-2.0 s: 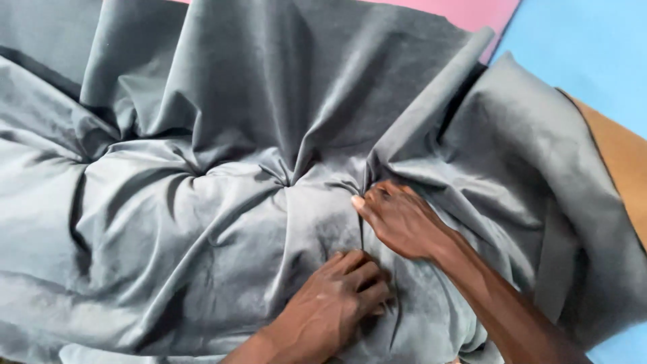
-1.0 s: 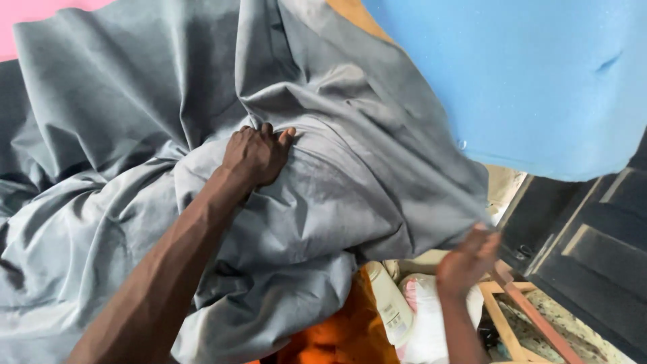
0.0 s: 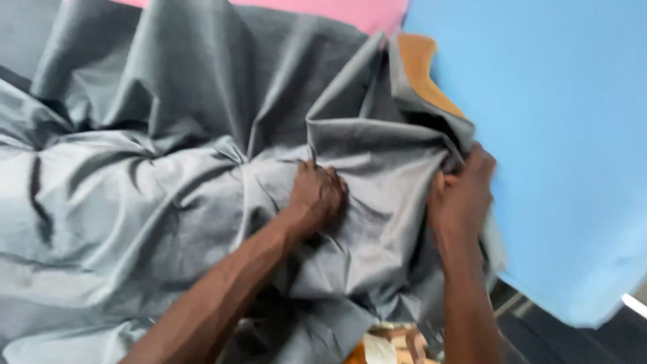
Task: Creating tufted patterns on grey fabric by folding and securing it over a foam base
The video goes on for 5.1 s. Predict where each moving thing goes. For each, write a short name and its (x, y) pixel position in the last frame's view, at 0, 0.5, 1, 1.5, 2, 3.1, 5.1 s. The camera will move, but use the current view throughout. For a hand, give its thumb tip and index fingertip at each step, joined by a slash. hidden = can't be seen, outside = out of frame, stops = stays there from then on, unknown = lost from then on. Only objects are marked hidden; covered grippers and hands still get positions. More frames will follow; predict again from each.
grey velvet fabric with tan backing: (248, 167) (252, 162) (256, 152) (249, 162) (239, 177) (260, 144) (317, 148)
left hand: (348, 181)/(336, 186) (359, 190)/(337, 184) (347, 183)/(328, 178) (317, 276)/(303, 263) (308, 316)/(312, 302) (350, 204)/(352, 190) (418, 196)/(406, 184)
right hand: (449, 168)/(482, 148) (350, 156)/(338, 143) (359, 156)/(352, 143) (321, 175)/(326, 175) (337, 186)/(332, 175) (326, 246)/(313, 249) (600, 165)/(593, 151)

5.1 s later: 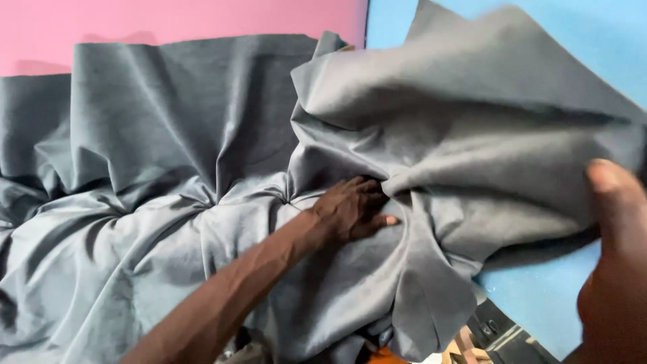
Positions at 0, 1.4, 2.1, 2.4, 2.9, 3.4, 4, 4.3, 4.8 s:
grey velvet fabric with tan backing: (263, 192) (259, 197) (232, 182) (236, 195) (246, 193) (253, 199) (239, 193) (224, 200) (198, 212)
left hand: (396, 221)/(388, 202) (369, 198)/(358, 195) (314, 169)/(319, 171) (339, 217)/(343, 220) (326, 207)/(327, 202) (345, 171)/(345, 182) (321, 142)/(317, 150) (308, 198)/(304, 192) outside/(359, 348)
right hand: (601, 196)/(593, 172) (385, 216)/(386, 197) (374, 285)/(347, 277) (324, 285)/(315, 287) (374, 206)/(365, 180) (374, 204)/(361, 184) (366, 197)/(367, 192) (328, 188)/(353, 200) (324, 220)/(322, 199)

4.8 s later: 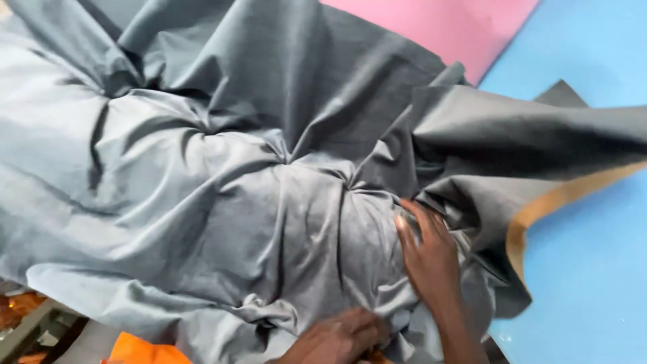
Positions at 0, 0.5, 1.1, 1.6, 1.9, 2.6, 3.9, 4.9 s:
grey velvet fabric with tan backing: (288, 167) (272, 181) (247, 213) (285, 174) (289, 163) (280, 164) (297, 164) (290, 170)
left hand: (384, 363)/(387, 340) (221, 302)/(232, 285) (285, 302)/(295, 279) (298, 268)/(309, 249) (323, 255)/(324, 241) (311, 281)/(311, 274) (330, 216)/(323, 220) (323, 270)/(310, 272)
right hand: (400, 222)/(400, 203) (308, 327)/(314, 307) (338, 296)/(338, 275) (366, 245)/(363, 234) (335, 168)/(319, 171) (316, 280)/(292, 247) (344, 194)/(343, 195) (359, 195)/(347, 189)

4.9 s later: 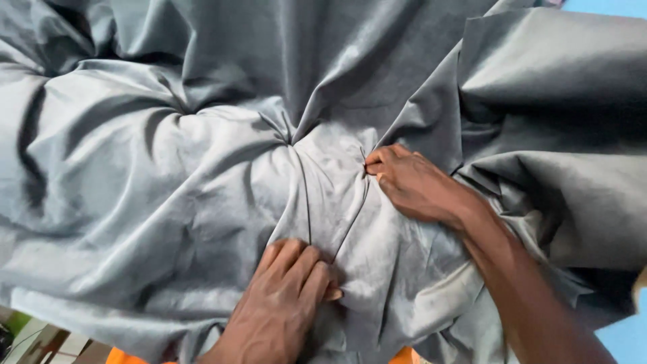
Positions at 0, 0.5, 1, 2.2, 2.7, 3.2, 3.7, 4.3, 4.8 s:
grey velvet fabric with tan backing: (293, 152) (296, 145) (303, 147) (289, 147) (291, 144) (290, 144) (291, 145) (292, 144) (281, 145)
left hand: (339, 285)/(324, 288) (369, 226)/(356, 213) (351, 212)/(340, 217) (331, 279)/(330, 246) (338, 276)/(330, 265) (338, 277)/(330, 259) (355, 230)/(339, 230) (351, 294)/(317, 250) (283, 238)/(278, 234)
right hand: (383, 174)/(367, 166) (376, 182)/(367, 176) (371, 173)/(365, 177) (366, 173)/(369, 165) (357, 156)/(337, 143) (377, 170)/(368, 167) (367, 176)/(367, 179) (366, 172)/(363, 164) (336, 287)/(328, 250)

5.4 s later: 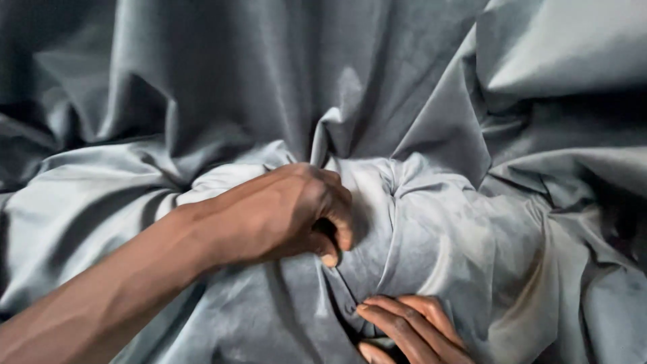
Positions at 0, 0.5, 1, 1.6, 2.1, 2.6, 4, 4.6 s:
grey velvet fabric with tan backing: (318, 157) (328, 175) (320, 168) (334, 161) (330, 148) (338, 157) (330, 161) (322, 160)
left hand: (344, 253)/(348, 253) (347, 278)/(338, 262) (377, 241)/(357, 241) (319, 197)/(312, 201) (345, 232)/(346, 234) (345, 214)/(325, 209) (328, 211)/(304, 205) (360, 253)/(331, 248)
right hand: (362, 333)/(362, 306) (371, 323)/(367, 316) (404, 323)/(377, 315) (384, 329)/(365, 316) (395, 336)/(375, 310) (398, 329)/(378, 309) (374, 332)/(378, 314) (371, 299)/(370, 285)

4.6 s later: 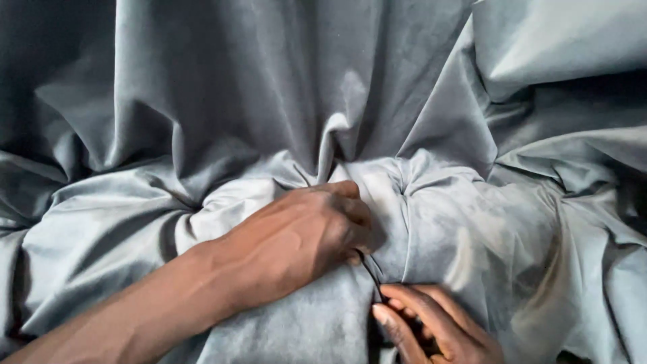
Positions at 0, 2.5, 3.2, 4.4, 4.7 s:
grey velvet fabric with tan backing: (323, 172) (337, 169) (317, 156) (311, 194) (309, 191)
left hand: (369, 261)/(341, 258) (336, 202)/(308, 200) (388, 262)/(326, 189) (406, 307)/(390, 296) (407, 308)/(393, 296)
right hand: (383, 302)/(381, 289) (392, 316)/(381, 289) (456, 257)/(423, 234) (402, 200)/(400, 181) (398, 180)/(390, 185)

